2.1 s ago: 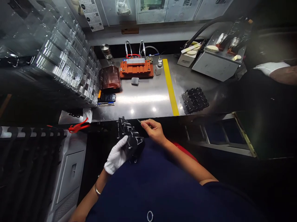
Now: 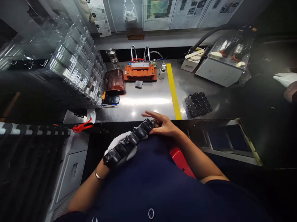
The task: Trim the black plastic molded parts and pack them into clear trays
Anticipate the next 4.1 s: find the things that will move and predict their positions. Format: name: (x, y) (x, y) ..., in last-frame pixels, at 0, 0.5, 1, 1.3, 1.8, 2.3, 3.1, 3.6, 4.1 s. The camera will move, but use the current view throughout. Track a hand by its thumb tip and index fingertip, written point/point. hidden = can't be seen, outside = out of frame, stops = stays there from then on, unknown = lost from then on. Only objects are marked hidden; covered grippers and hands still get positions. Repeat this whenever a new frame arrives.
black plastic molded part: (129, 142) (123, 129) (130, 131) (128, 132) (127, 131) (131, 134) (137, 140) (136, 141) (125, 131)
thin metal trimming knife: (155, 123) (154, 124) (156, 126) (154, 132) (148, 131) (154, 122) (155, 138) (160, 124) (148, 123)
left hand: (128, 131)/(138, 129) (129, 130)/(132, 127) (130, 132)/(131, 129) (128, 138)/(134, 127) (128, 134)/(135, 128) unknown
right hand: (149, 131)/(145, 115) (143, 126)/(140, 128) (148, 127)/(150, 130) (149, 136)/(148, 135) (141, 142)/(148, 135) (143, 125)/(147, 127) (153, 138)/(161, 140) (148, 134)/(155, 136) (147, 122)/(146, 132)

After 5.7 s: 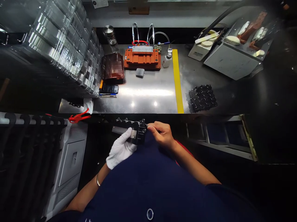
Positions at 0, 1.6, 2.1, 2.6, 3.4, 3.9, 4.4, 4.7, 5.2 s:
black plastic molded part: (130, 130) hidden (115, 128) (113, 128) (118, 124) (125, 125) (126, 125) (126, 125) (130, 124)
thin metal trimming knife: (149, 126) (146, 131) (148, 125) (158, 130) (161, 127) (162, 123) (162, 123) (162, 124) (152, 136)
right hand: (149, 128)/(144, 130) (144, 131)/(141, 135) (146, 126)/(145, 129) (142, 127)/(146, 133) (145, 140)/(153, 141) (144, 133)/(150, 133) (144, 133)/(152, 133) (146, 136)/(155, 136) (141, 139)/(135, 127)

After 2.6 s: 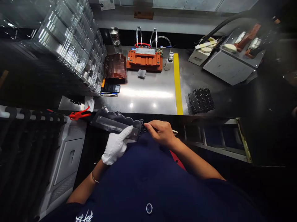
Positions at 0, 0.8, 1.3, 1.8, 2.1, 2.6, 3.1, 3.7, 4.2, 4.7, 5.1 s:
black plastic molded part: (117, 125) (123, 121) (129, 122) (129, 122) (130, 122) (134, 121) (129, 135) (133, 143) (134, 145) (135, 141) (135, 140)
thin metal trimming knife: (160, 128) (163, 126) (164, 122) (165, 121) (165, 122) (156, 132) (147, 118) (147, 134) (147, 133) (143, 130) (143, 133)
left hand: (134, 127)/(133, 128) (135, 125)/(135, 128) (138, 125)/(139, 122) (137, 124)/(139, 123) (137, 125)/(139, 123) (128, 116)/(137, 121) (127, 121)/(127, 125) (134, 130)/(133, 133) (134, 131)/(134, 135) (132, 128)/(132, 133) (132, 127)/(132, 131)
right hand: (145, 125)/(148, 132) (148, 137)/(155, 139) (147, 130)/(152, 131) (148, 130)/(154, 131) (149, 133)/(157, 134) (145, 135)/(139, 124) (146, 120)/(140, 119) (145, 136)/(136, 130) (145, 133)/(138, 132) (143, 131)/(142, 136) (142, 133)/(142, 140)

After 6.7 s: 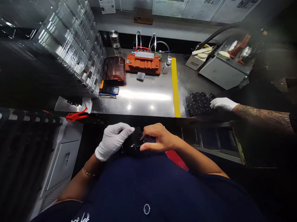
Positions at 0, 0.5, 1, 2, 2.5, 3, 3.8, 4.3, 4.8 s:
black plastic molded part: (135, 141) (133, 137) (132, 134) (132, 132) (130, 133) (132, 132) (138, 129) (142, 105) (138, 96)
black plastic molded part: (189, 105) (189, 105) (189, 105) (189, 105) (189, 105) (189, 105) (189, 105) (189, 105) (210, 92)
thin metal trimming knife: (145, 136) (152, 129) (149, 127) (157, 124) (146, 127) (145, 130) (158, 130) (169, 114) (185, 111)
left hand: (133, 128)/(131, 133) (131, 122)/(129, 130) (129, 120)/(129, 127) (130, 114)/(128, 124) (130, 114)/(127, 125) (128, 116)/(126, 127) (134, 113)/(133, 121) (145, 112)/(145, 110) (158, 103)/(153, 99)
right hand: (141, 151)/(145, 143) (138, 141)/(147, 136) (137, 138)/(143, 130) (144, 122)/(142, 123) (141, 127)/(141, 132) (142, 130)/(145, 137) (143, 141)/(156, 139) (166, 114)/(168, 116) (182, 107)/(183, 109)

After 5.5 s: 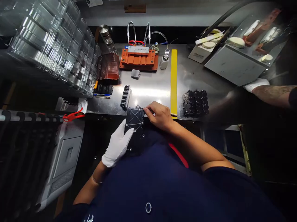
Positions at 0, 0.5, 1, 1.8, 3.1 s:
black plastic molded part: (135, 128) (132, 133) (130, 135) (127, 132) (125, 131)
thin metal trimming knife: (159, 112) (155, 116) (153, 120) (152, 127) (148, 134)
left hand: (133, 128)/(131, 117) (127, 134)/(127, 122) (124, 137)/(124, 124) (122, 136)/(121, 123) (119, 134)/(118, 122)
right hand: (144, 109)/(146, 112) (139, 113)/(143, 116) (139, 116)/(142, 119) (137, 128)/(140, 130) (133, 131)/(135, 134)

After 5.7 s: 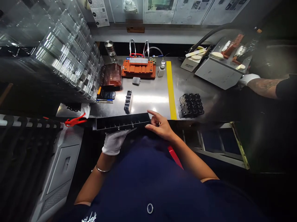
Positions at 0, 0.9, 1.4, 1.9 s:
black plastic molded part: (123, 122) (111, 121) (99, 104) (110, 111)
thin metal trimming knife: (157, 123) (140, 123) (151, 119) (145, 127)
left hand: (128, 129)/(124, 128) (128, 115)/(112, 109) (111, 107)/(101, 98) (121, 112)/(107, 102)
right hand: (145, 125)/(144, 116) (140, 123)/(140, 126) (150, 121)/(150, 124) (142, 128)/(141, 128)

